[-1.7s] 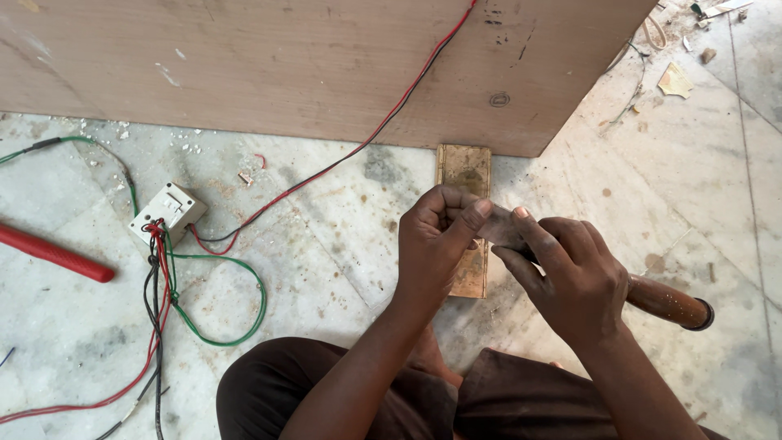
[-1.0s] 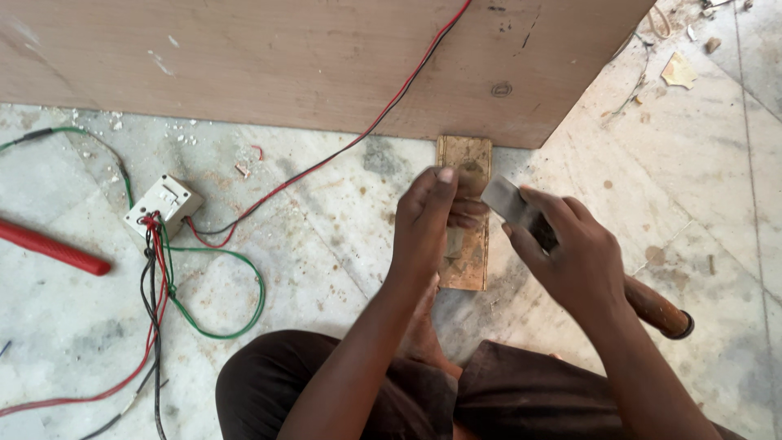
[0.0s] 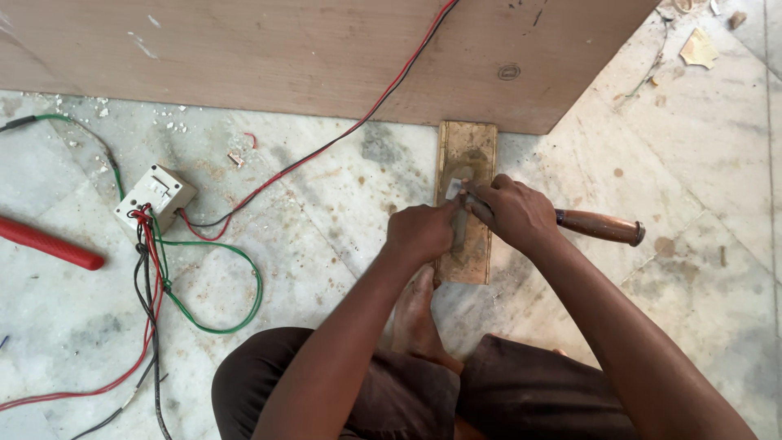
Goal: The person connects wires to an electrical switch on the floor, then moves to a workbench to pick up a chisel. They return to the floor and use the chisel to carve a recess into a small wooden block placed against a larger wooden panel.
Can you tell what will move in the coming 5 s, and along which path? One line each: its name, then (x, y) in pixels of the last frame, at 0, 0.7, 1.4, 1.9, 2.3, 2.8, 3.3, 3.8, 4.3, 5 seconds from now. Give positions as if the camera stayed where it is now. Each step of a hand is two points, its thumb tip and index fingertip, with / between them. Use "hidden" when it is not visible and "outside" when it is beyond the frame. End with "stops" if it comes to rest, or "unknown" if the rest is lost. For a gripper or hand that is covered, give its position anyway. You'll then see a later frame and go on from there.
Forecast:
wooden-handled chisel: (545, 214) (542, 242) (544, 231) (526, 199) (522, 264) (519, 270) (518, 266) (574, 222) (575, 230) (567, 214)
left hand: (443, 226)/(462, 195) (433, 244)/(462, 208) (441, 238)/(457, 217) (441, 181)/(441, 172) (444, 182)/(431, 202) (410, 160)/(415, 177) (420, 180)/(428, 172) (459, 269)/(464, 221) (465, 280)/(466, 212) (462, 264)/(470, 194)
right hand: (471, 205)/(471, 188) (471, 230)/(466, 207) (470, 217)/(467, 195) (489, 194)/(477, 178) (537, 192)/(498, 213) (530, 197)/(493, 210) (517, 205)/(489, 214) (476, 223)/(473, 207) (477, 230)/(479, 209) (478, 205)/(479, 195)

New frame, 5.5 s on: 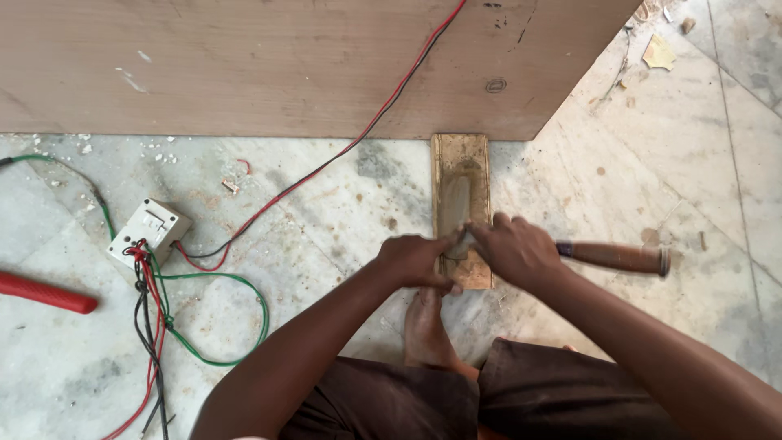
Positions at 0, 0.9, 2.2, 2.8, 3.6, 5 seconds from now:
wooden-handled chisel: (566, 249) (564, 237) (558, 237) (554, 214) (553, 221) (554, 236)
left hand: (456, 290)/(460, 222) (458, 277)/(461, 216) (473, 269)/(456, 245) (471, 242)/(463, 210) (471, 251)/(466, 211) (454, 266)/(455, 228)
right hand: (472, 249)/(469, 224) (469, 237)/(470, 213) (473, 232)/(469, 213) (475, 209)/(469, 193) (474, 212)/(469, 199) (477, 226)/(474, 216)

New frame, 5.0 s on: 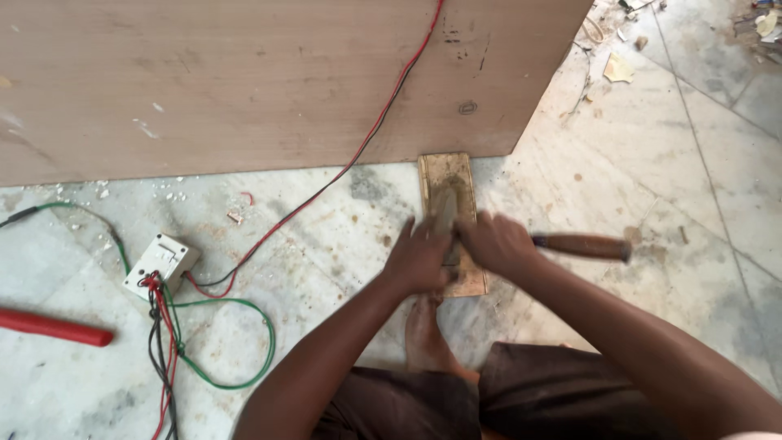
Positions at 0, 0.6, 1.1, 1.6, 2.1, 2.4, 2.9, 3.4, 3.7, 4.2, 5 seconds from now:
wooden-handled chisel: (538, 241) (542, 239) (536, 222) (538, 224) (545, 247) (535, 222) (542, 242) (552, 267) (542, 232) (550, 263) (548, 246)
left hand: (448, 277)/(446, 241) (451, 274)/(448, 236) (464, 255)/(456, 209) (458, 260)/(453, 217) (464, 286)/(459, 238) (462, 260)/(453, 214) (470, 277)/(458, 218) (471, 311)/(455, 249) (471, 268)/(455, 219) (468, 305)/(460, 243) (471, 285)/(458, 230)
right hand: (465, 237)/(463, 228) (466, 235)/(467, 226) (466, 214)/(468, 210) (466, 221)/(466, 210) (466, 241)/(465, 227) (463, 221)/(466, 214) (463, 238)/(469, 229) (469, 259)/(463, 239) (469, 227)/(473, 221) (468, 251)/(474, 239) (468, 240)/(470, 227)

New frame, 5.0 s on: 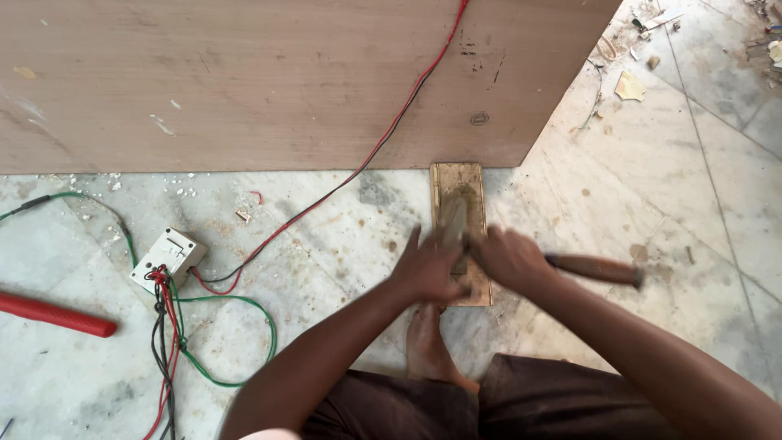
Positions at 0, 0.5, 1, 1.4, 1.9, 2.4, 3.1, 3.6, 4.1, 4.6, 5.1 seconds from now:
wooden-handled chisel: (552, 259) (554, 278) (557, 266) (557, 268) (551, 239) (550, 223) (553, 253) (549, 232) (552, 242) (556, 275) (555, 259)
left hand: (473, 294)/(462, 239) (467, 315)/(459, 257) (471, 306)/(461, 252) (474, 313)/(463, 250) (468, 279)/(463, 218) (480, 263)/(465, 207) (469, 294)/(459, 232) (478, 264)/(467, 208) (461, 282)/(460, 221) (460, 306)/(465, 243) (464, 300)/(464, 245)
right hand: (472, 249)/(474, 237) (470, 261)/(471, 246) (475, 254)/(478, 240) (470, 261)/(472, 246) (471, 231)/(478, 227) (472, 215)/(476, 207) (473, 249)/(479, 238) (473, 221)/(478, 213) (475, 234)/(482, 230) (472, 255)/(477, 250) (474, 255)/(480, 248)

